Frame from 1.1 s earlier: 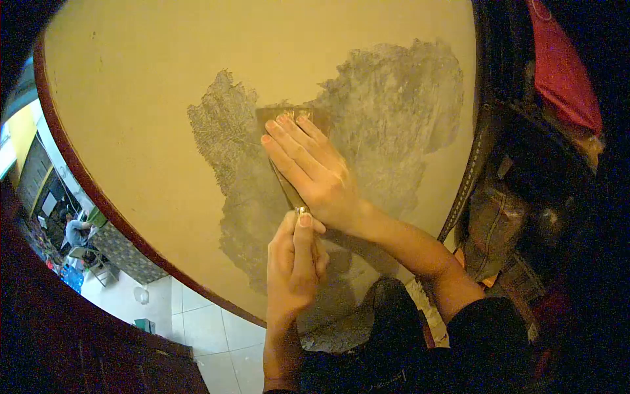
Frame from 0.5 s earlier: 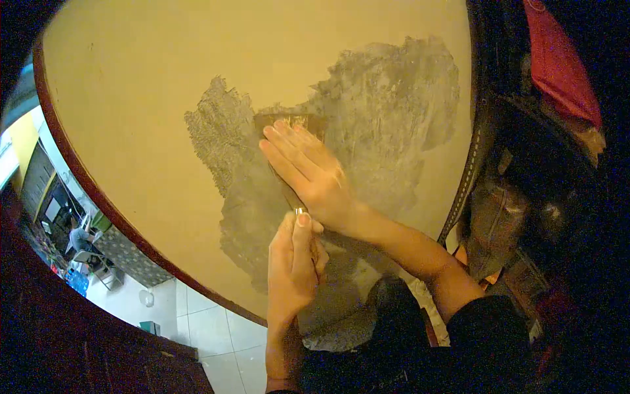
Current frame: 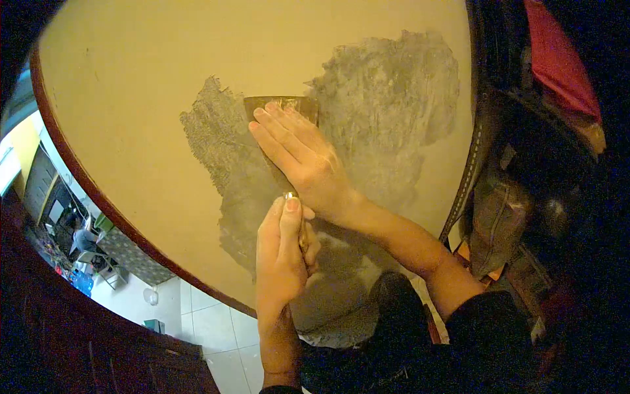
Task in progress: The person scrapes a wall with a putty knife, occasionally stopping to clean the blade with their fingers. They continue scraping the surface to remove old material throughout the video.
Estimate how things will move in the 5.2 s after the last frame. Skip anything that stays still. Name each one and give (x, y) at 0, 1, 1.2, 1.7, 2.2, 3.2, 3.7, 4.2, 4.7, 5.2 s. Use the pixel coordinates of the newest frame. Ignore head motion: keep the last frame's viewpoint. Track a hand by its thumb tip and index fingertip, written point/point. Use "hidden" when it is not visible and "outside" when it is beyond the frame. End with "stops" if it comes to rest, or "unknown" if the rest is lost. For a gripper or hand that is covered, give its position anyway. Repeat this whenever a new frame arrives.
wide metal putty knife: (279, 173) (284, 186) (280, 179) (288, 190) (298, 181) (303, 191) (282, 162) (286, 173) (280, 168) (274, 169)
left hand: (291, 198)/(310, 220) (295, 209)/(313, 230) (291, 201)/(309, 223) (302, 209)/(316, 229) (313, 200)/(328, 222) (315, 208)/(329, 226) (294, 181)/(310, 201) (291, 192)/(313, 211) unknown
right hand: (278, 163)/(260, 127) (281, 173)/(265, 141) (276, 168)/(259, 132) (282, 171)/(267, 140) (293, 165)/(275, 132) (293, 172)/(276, 145) (271, 143)/(252, 113) (276, 157)/(258, 130) (272, 148)/(253, 120) (264, 153)/(243, 126)

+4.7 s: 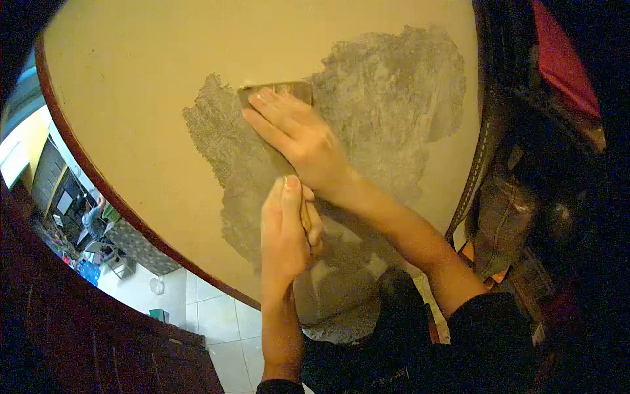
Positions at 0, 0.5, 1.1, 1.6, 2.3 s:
wide metal putty knife: (281, 159) (273, 159) (271, 160) (271, 169) (259, 172)
right hand: (272, 140)/(254, 112) (264, 144)/(244, 118) (261, 142)/(240, 117) (262, 152)/(238, 120) (248, 151)/(223, 119)

